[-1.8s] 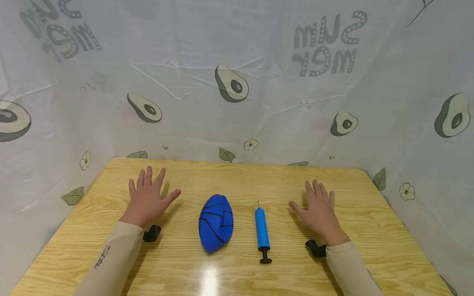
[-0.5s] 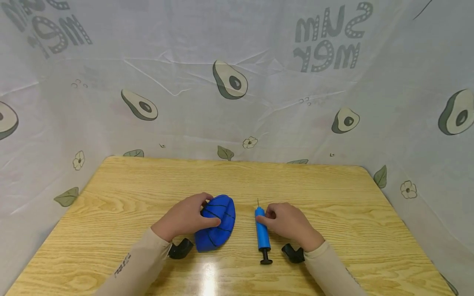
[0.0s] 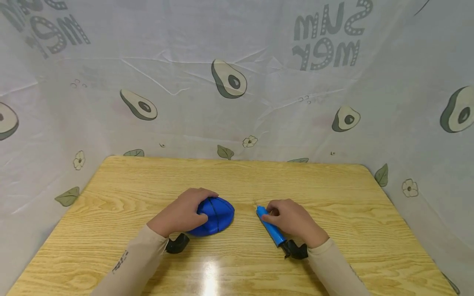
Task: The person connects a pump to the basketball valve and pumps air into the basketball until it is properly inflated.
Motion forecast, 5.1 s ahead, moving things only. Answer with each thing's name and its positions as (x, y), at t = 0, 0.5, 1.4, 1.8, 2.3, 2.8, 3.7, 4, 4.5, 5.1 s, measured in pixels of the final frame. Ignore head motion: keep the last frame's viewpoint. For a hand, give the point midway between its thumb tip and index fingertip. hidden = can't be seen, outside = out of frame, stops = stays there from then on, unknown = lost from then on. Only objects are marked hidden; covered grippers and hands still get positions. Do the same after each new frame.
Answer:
deflated blue basketball: (212, 216) (209, 210) (206, 199) (203, 192) (203, 193) (201, 202) (194, 200) (194, 198) (197, 193) (194, 193)
blue hand pump with black handle: (273, 229) (278, 212) (277, 210) (267, 196) (267, 197) (263, 198) (257, 195) (254, 194) stops
left hand: (216, 204) (217, 199) (212, 197) (210, 190) (216, 190) (213, 196) stops
right hand: (268, 217) (272, 209) (270, 209) (261, 195) (261, 196) (258, 197) (251, 195) (249, 196) (246, 195) (245, 198)

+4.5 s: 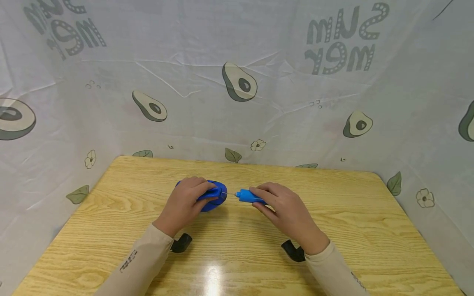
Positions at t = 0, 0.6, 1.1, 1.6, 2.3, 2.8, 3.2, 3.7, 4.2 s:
deflated blue basketball: (204, 195) (201, 195) (197, 202) stops
left hand: (219, 194) (220, 197) (225, 202) (225, 204) (227, 203) (229, 204) (230, 205) (230, 204) (228, 202)
right hand: (254, 199) (253, 202) (254, 204) (253, 206) (252, 206) (251, 207) (250, 207) (254, 203) (265, 204)

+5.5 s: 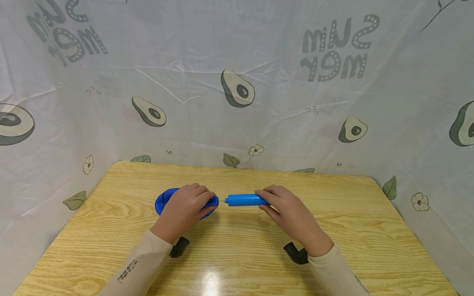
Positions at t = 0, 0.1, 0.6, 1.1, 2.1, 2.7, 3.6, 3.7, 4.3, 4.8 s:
deflated blue basketball: (187, 202) (188, 202) (188, 204) (188, 207) (193, 209) (197, 216) (209, 203) (212, 197) (208, 193) (211, 191)
blue hand pump with black handle: (251, 200) (251, 200) (250, 201) (247, 203) (249, 205) (250, 211) (250, 216) stops
left hand: (220, 203) (220, 203) (221, 204) (223, 207) (226, 206) (228, 213) (213, 195) (215, 191) (202, 191) (206, 187)
right hand: (263, 201) (262, 201) (259, 203) (254, 204) (255, 207) (257, 213) (257, 220) stops

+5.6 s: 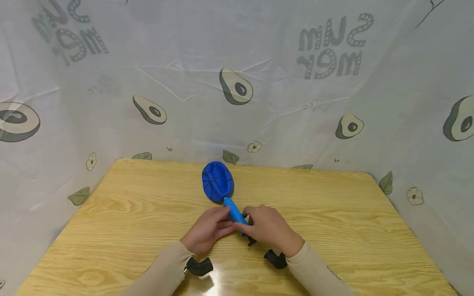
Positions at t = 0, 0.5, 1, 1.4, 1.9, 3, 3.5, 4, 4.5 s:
blue hand pump with black handle: (237, 216) (233, 207) stops
left hand: (236, 209) (229, 195) (227, 195) (233, 200) stops
right hand: (243, 223) (247, 223) (245, 231) (243, 234) (244, 242) (246, 233) (248, 240) (251, 252) (249, 246)

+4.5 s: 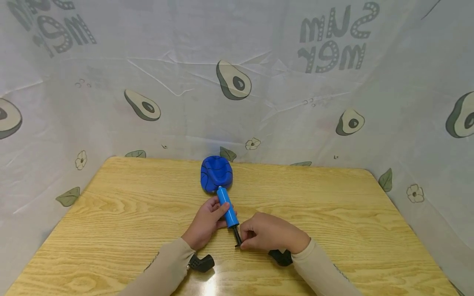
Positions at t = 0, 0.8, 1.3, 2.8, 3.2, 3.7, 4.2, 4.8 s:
right hand: (248, 247) (247, 252) (249, 252) (240, 250) (239, 244) (241, 264) (243, 259) (242, 245)

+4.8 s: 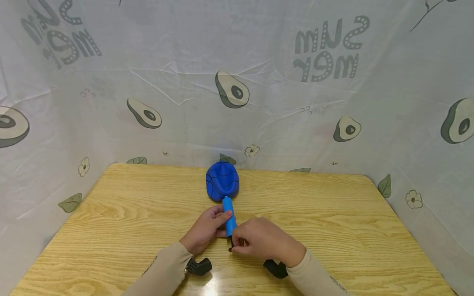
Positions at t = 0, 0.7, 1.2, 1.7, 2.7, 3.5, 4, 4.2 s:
right hand: (240, 250) (244, 259) (246, 261) (246, 247) (243, 267) (242, 249) stops

